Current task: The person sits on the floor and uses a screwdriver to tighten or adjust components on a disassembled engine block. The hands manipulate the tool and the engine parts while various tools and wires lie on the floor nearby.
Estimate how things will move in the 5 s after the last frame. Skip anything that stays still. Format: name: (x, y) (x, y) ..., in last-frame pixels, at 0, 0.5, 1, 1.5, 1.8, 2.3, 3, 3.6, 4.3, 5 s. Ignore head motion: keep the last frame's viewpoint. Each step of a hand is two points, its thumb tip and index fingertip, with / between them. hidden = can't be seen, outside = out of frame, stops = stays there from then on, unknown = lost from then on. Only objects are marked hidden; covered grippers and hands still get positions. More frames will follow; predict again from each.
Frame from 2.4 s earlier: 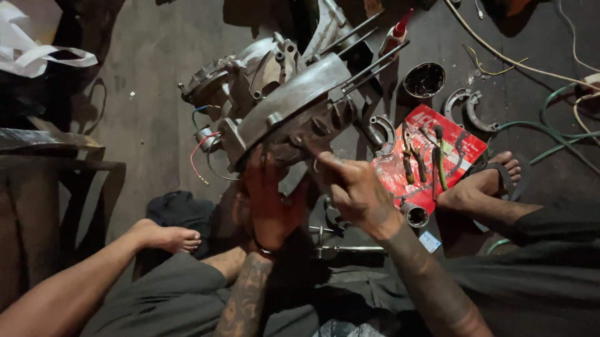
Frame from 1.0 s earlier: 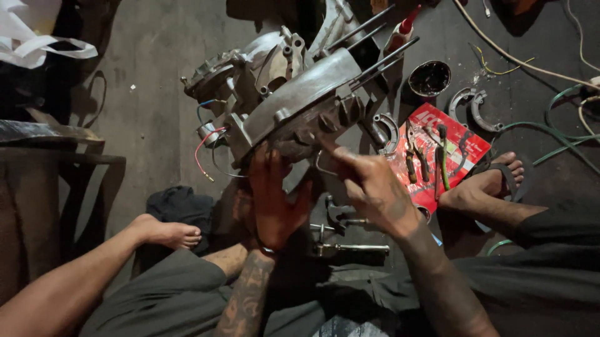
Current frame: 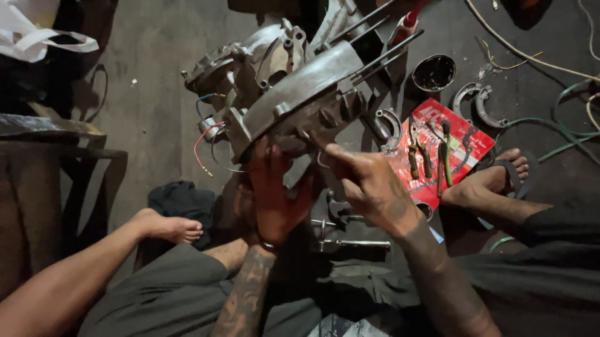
screwdriver with yellow and black handle: (318, 146) (316, 144) (322, 147) (320, 147) (322, 144) (322, 137) (327, 136) (319, 137) (323, 134) (319, 138)
left hand: (310, 173)/(276, 145) (316, 170)/(285, 144) (326, 173)/(314, 139) (326, 172)/(307, 133) (318, 176)/(304, 145) (322, 173)/(306, 138) (318, 177)/(304, 141) (317, 180)/(304, 141) (319, 190)/(303, 146) (318, 183)/(300, 145)
right hand: (344, 181)/(322, 147) (349, 174)/(327, 152) (352, 185)/(323, 148) (358, 181)/(320, 148) (351, 174)/(326, 152) (339, 155)/(320, 140) (340, 152)/(324, 135) (340, 148)/(318, 137) (340, 144)/(318, 131) (337, 150)/(313, 134)

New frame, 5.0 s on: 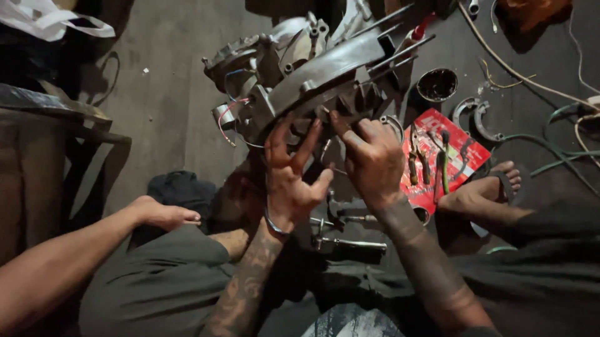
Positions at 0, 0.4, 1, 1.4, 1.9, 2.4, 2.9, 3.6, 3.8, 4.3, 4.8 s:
screwdriver with yellow and black handle: (336, 123) (361, 138) (426, 163) (381, 176) (374, 176) (366, 161) (360, 163) (361, 153) (360, 152) (353, 155) (353, 155)
left hand: (331, 167)/(320, 124) (326, 158)/(316, 124) (358, 156)/(355, 140) (373, 167)/(382, 166) (355, 170)/(357, 150) (361, 152)/(372, 148) (354, 158)/(361, 151) (354, 152)/(365, 152) (355, 149)/(366, 145) (348, 151)/(361, 148) (349, 157)/(358, 147)
right hand: (351, 136)/(330, 118) (367, 158)/(357, 132) (424, 177)/(422, 154) (382, 190)/(374, 169) (378, 191)/(373, 163) (364, 180)/(367, 148) (360, 177)/(360, 150) (356, 177)/(365, 142) (362, 181)/(362, 139) (355, 178)/(355, 149) (357, 181)/(355, 146)

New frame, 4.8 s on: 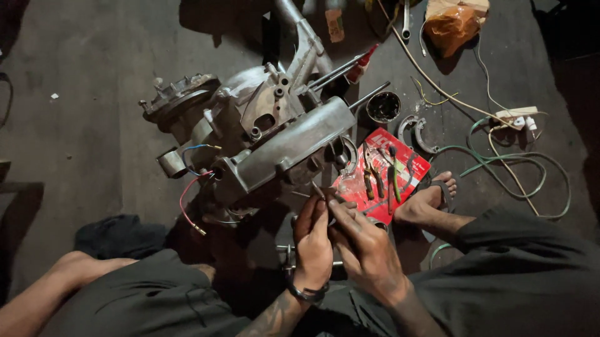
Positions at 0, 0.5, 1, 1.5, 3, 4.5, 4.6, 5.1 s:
screwdriver with yellow and black handle: (327, 206) (327, 204) (328, 204) (325, 201) (314, 193) (378, 221) (379, 226) (378, 221)
left hand: (323, 206)/(330, 195) (323, 208)/(326, 197) (323, 205)/(330, 199) (318, 204)/(320, 196) (307, 196)/(307, 187) (262, 191)/(275, 196) (256, 192)/(266, 193) (248, 189)/(244, 188)
right hand: (335, 235)/(331, 201) (338, 237)/(330, 200) (336, 236)/(330, 200) (333, 233)/(327, 199) (326, 229)/(319, 196) (378, 233)/(380, 218) (379, 238)/(380, 225) (381, 228)/(381, 212)

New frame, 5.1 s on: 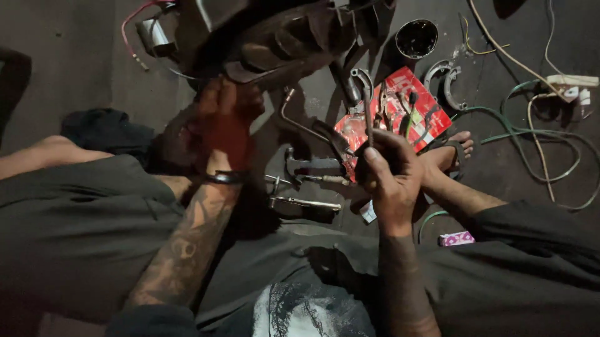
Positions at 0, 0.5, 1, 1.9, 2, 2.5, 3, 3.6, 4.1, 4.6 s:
screwdriver with yellow and black handle: (369, 139) (338, 114) (338, 99) (339, 101) (339, 101) (339, 87) (336, 85) (340, 86) stops
left hand: (230, 79)/(228, 81) (253, 87)/(256, 93) (299, 116)/(307, 128) (342, 89)/(343, 95) (342, 93)/(346, 98) (339, 77)/(343, 84) (334, 81)/(341, 87) (334, 91)/(343, 91) (335, 97)/(346, 94) (332, 97)/(343, 91)
right hand: (371, 147)/(376, 129) (340, 118)/(343, 100) (340, 104)/(342, 89) (344, 130)/(355, 101) (346, 132)/(361, 103) (336, 116)/(346, 91) (334, 117)/(343, 95) (340, 120)/(346, 94) (338, 114)/(344, 87) (338, 113)/(343, 85)

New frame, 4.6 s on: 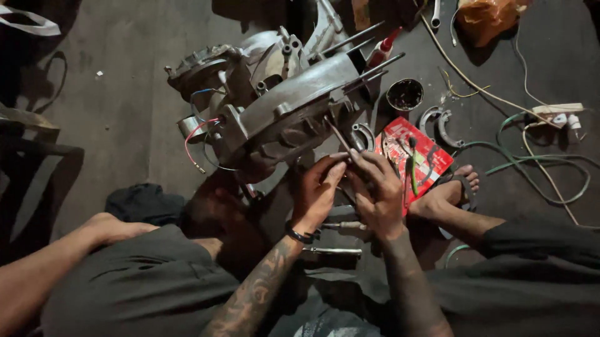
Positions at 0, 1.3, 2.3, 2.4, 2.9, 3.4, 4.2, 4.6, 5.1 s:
left hand: (342, 162)/(351, 155) (343, 161)/(344, 153) (334, 166)/(337, 156) (335, 168)/(337, 157) (338, 168)/(342, 158) (344, 168)/(351, 166) (337, 169)/(346, 162) (333, 171)/(340, 164) (335, 170)/(339, 161)
right hand: (349, 174)/(350, 153) (346, 179)/(349, 157) (346, 183)/(350, 165) (345, 183)/(351, 165) (343, 182)/(348, 165) (344, 178)/(347, 162) (345, 178)/(348, 162) (346, 176)/(349, 155) (346, 184)/(351, 164)

